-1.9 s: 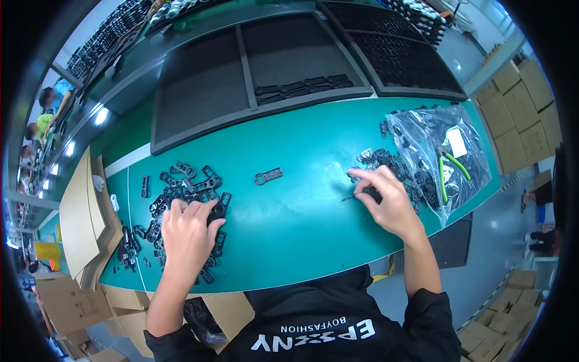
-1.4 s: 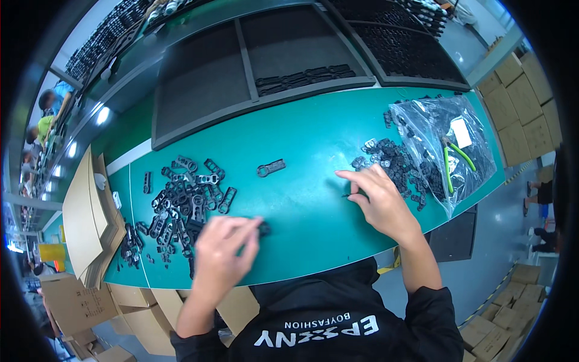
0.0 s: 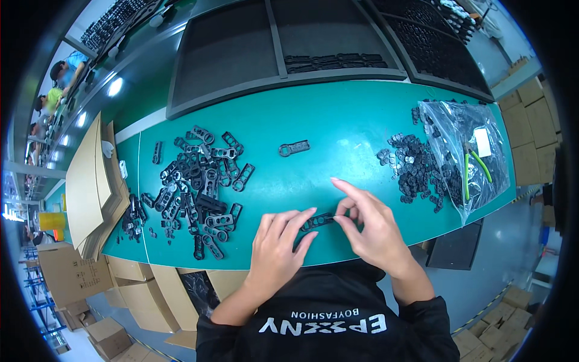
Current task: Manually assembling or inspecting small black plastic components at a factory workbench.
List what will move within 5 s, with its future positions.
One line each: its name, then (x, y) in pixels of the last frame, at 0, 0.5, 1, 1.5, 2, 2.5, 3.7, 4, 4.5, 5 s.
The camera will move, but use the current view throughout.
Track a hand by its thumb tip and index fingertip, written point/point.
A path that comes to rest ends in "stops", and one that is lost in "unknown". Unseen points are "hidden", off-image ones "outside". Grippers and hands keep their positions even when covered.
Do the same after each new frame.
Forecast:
black plastic link with ring end: (317, 221) (310, 226) (313, 222) (318, 222) (301, 156) stops
black plastic link with ring end: hidden hidden hidden hidden hidden hidden (292, 217) (300, 222) (314, 232) (314, 230)
small black plastic insert: hidden hidden hidden hidden hidden (362, 208) (361, 216) (360, 215) (322, 229) hidden
left hand: (313, 235)/(313, 211) (314, 235)/(315, 218) (310, 236)/(317, 224) (306, 235)/(312, 224) (293, 171)/(295, 158) (228, 173)/(227, 154) (289, 225)/(285, 196) (300, 234)/(300, 206) (313, 240)/(314, 216) (313, 243)/(319, 231)
right hand: (340, 217)/(333, 177) (331, 220)/(311, 184) (336, 229)/(322, 208) (341, 234)/(319, 221) (383, 159)/(371, 132) (377, 174)/(372, 148) (364, 215)/(353, 189) (368, 215)/(360, 184) (333, 228)/(311, 189) (336, 231)/(317, 202)

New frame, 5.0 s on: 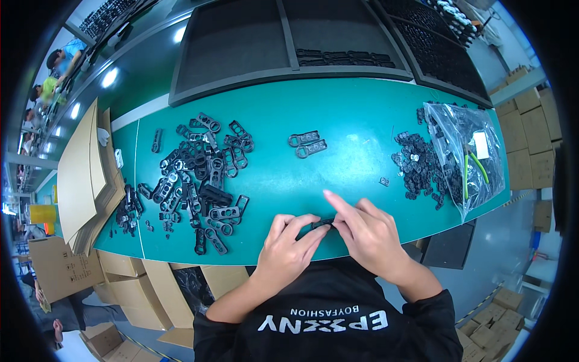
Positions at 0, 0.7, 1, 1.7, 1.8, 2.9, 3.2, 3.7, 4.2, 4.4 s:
black plastic link with ring end: (322, 224) (342, 219) (332, 157) stops
black plastic link with ring end: hidden hidden hidden (220, 217) (227, 216) (316, 225) (316, 225) (316, 225) (320, 220) (317, 225)
small black plastic insert: hidden hidden hidden hidden hidden hidden (395, 162) (366, 193) (362, 188) (362, 188)
left hand: (318, 237)/(325, 225) (306, 229)/(313, 219) (304, 170)/(308, 158) (229, 224)/(225, 205) (230, 222)/(228, 205) (325, 217)/(347, 207) (129, 215)/(132, 193) (191, 223)/(185, 202) (310, 233)/(313, 210) (315, 234)/(320, 213)
right hand: (342, 225)/(326, 195) (345, 231)/(336, 212) (394, 162)/(395, 134) (387, 164)/(376, 134) (384, 171)/(374, 140) (357, 234)/(354, 218) (399, 168)/(391, 153) (367, 196)/(361, 181) (370, 192)/(366, 164) (367, 192)/(366, 163)

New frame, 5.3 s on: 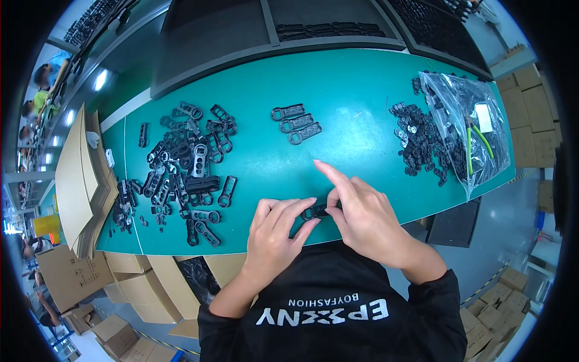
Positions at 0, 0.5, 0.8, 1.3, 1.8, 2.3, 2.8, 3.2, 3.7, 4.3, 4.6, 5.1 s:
black plastic link with ring end: (315, 213) (311, 211) (319, 208) (303, 124) stops
black plastic link with ring end: hidden hidden hidden hidden hidden (200, 154) (309, 205) (315, 211) (322, 215) (316, 211) (317, 208) (314, 201)
small black plastic insert: hidden hidden hidden (401, 143) (394, 145) (364, 168) (358, 177) (357, 180) (356, 191) (324, 209) hidden hidden
left hand: (313, 221)/(312, 199) (312, 223)/(316, 213) (309, 218)/(313, 208) (296, 135)/(294, 126) (210, 169)/(210, 151) (202, 164)/(209, 143) (303, 217)/(313, 199) (303, 227)/(306, 206) (309, 225)/(324, 210) (319, 219)/(317, 198) (317, 220)/(320, 210) (306, 209)/(309, 200)
right hand: (333, 209)/(315, 162) (336, 211)/(319, 184) (347, 212)/(338, 195) (405, 153)/(407, 123) (400, 149)/(402, 116) (377, 171)/(375, 146) (364, 180)/(357, 144) (366, 182)/(360, 141) (365, 192)/(361, 147) (334, 207)/(320, 163) (336, 208)/(322, 176) (359, 197)/(354, 176)

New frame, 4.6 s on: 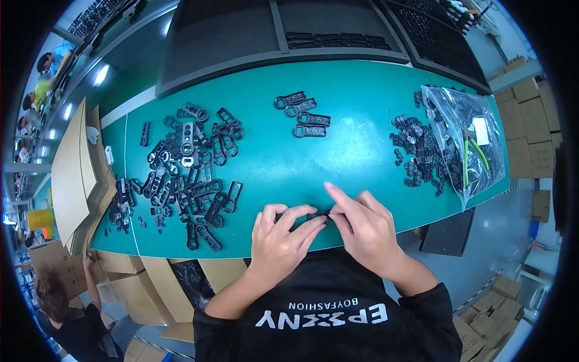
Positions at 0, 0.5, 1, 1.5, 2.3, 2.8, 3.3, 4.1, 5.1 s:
black plastic link with ring end: (318, 215) (323, 209) (317, 139) stops
black plastic link with ring end: hidden hidden hidden (170, 147) (314, 207) (331, 216) (329, 216) (334, 212) (318, 141)
small black plastic insert: hidden hidden hidden (372, 172) (375, 200) (366, 199) (334, 213) hidden hidden
left hand: (318, 227)/(321, 217) (307, 216)/(311, 207) (264, 142)/(261, 130) (183, 143)/(177, 131) (299, 214)/(299, 196) (318, 225)/(318, 208) (322, 223)/(321, 205) (317, 219)/(320, 213) (239, 206)/(242, 191)
right hand: (337, 216)/(326, 184) (360, 205)/(356, 185) (399, 155)/(398, 126) (383, 167)/(376, 145) (378, 206)/(370, 180) (370, 201)/(369, 168) (344, 211)/(334, 170) (355, 219)/(350, 202) (386, 174)/(377, 158)

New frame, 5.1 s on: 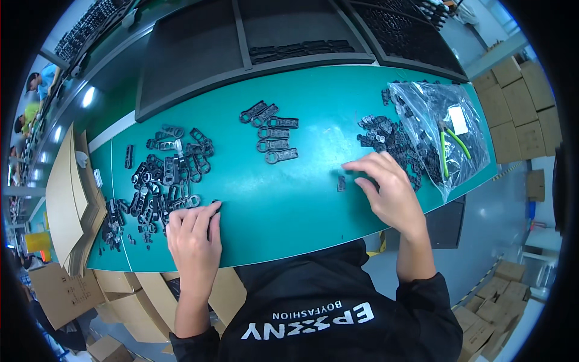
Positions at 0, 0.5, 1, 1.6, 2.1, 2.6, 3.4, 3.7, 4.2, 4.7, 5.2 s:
black plastic link with ring end: (214, 209) (277, 217) (300, 221) (296, 222) (299, 219) (273, 157) stops
black plastic link with ring end: hidden hidden hidden hidden hidden hidden (170, 169) (182, 175) (211, 188) (259, 209) (259, 209)
small black plastic insert: (341, 184) (345, 191) (330, 199) (302, 219) hidden hidden hidden hidden hidden hidden hidden
small black plastic insert: hidden hidden hidden hidden hidden (386, 181) (354, 183) (345, 188) (346, 184) (337, 195) (329, 211)
left hand: (220, 219)/(220, 204) (276, 228)/(275, 208) (293, 232)/(295, 208) (295, 232)/(294, 214) (293, 233)/(297, 224) (254, 172)/(252, 159) (172, 172)/(171, 157) (187, 185)/(188, 169) (297, 213)/(305, 198) (330, 202)/(335, 187) (321, 217)/(327, 202)
right hand: (358, 176)/(347, 161) (352, 191)/(337, 158) (342, 197)/(330, 156) (314, 217)/(292, 174) (320, 231)/(308, 207) (394, 179)/(396, 151) (358, 191)/(355, 164) (354, 192)/(349, 165) (345, 190)/(337, 163) (340, 201)/(343, 163) (331, 219)/(334, 171)

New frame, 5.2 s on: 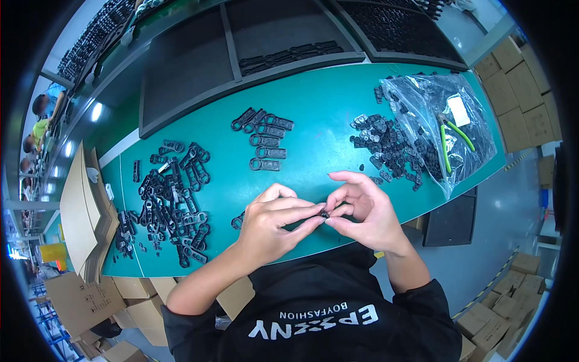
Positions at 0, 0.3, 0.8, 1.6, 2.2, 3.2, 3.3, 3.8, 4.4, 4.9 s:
black plastic link with ring end: (240, 220) (240, 220) (240, 220) (285, 219) (281, 218) (276, 167) stops
black plastic link with ring end: hidden hidden hidden hidden hidden hidden hidden hidden (176, 168) (276, 225)
small black plastic insert: (324, 214) (323, 210) (309, 228) (321, 202) (293, 214) hidden hidden hidden hidden hidden
left hand: (316, 221)/(321, 206) (303, 218)/(310, 206) (282, 233)/(293, 228) (286, 229)/(283, 206) (290, 229)/(291, 216) (240, 168)/(239, 159) (205, 162)/(203, 152) (183, 163)/(181, 152) (180, 178)/(173, 161) (258, 230)/(269, 209)
right hand: (326, 223)/(326, 174) (330, 215)/(330, 169) (311, 239)/(301, 212) (326, 204)/(320, 173) (306, 212)/(286, 182) (359, 171)/(353, 152) (355, 175)/(351, 155) (351, 185)/(334, 170) (353, 185)/(339, 159) (347, 196)/(336, 165)

